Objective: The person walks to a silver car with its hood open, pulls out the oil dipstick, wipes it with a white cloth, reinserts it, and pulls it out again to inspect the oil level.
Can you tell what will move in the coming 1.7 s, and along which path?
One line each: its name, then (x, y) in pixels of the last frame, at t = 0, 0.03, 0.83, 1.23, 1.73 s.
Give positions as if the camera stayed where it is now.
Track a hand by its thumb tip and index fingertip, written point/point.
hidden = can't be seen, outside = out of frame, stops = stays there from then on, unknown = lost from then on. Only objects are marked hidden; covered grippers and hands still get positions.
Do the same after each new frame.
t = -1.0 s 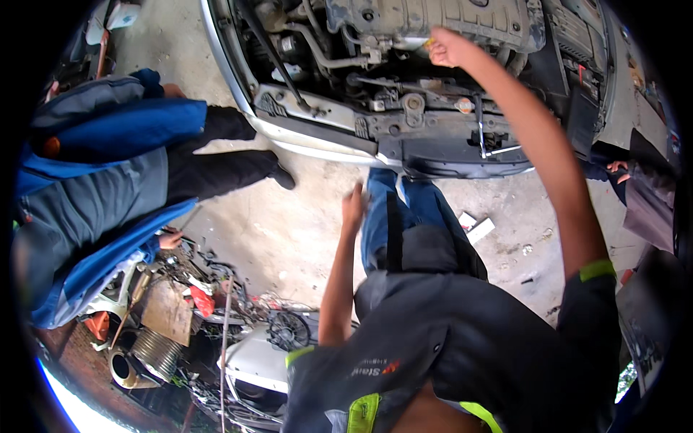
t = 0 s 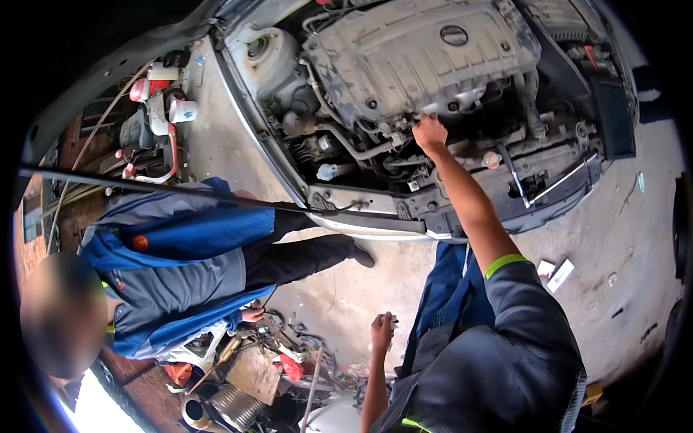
small stained white cloth: (393, 322) (394, 321) (404, 333) (403, 325) (407, 292)
left hand: (389, 315)/(393, 322) (390, 312)/(396, 319) (399, 327)/(404, 331) (400, 313)/(404, 321) (416, 276)/(409, 288)
right hand: (419, 120)/(424, 118) (422, 123)/(424, 122) (426, 114)/(427, 122) (419, 116)/(431, 115) (522, 289)/(525, 291)

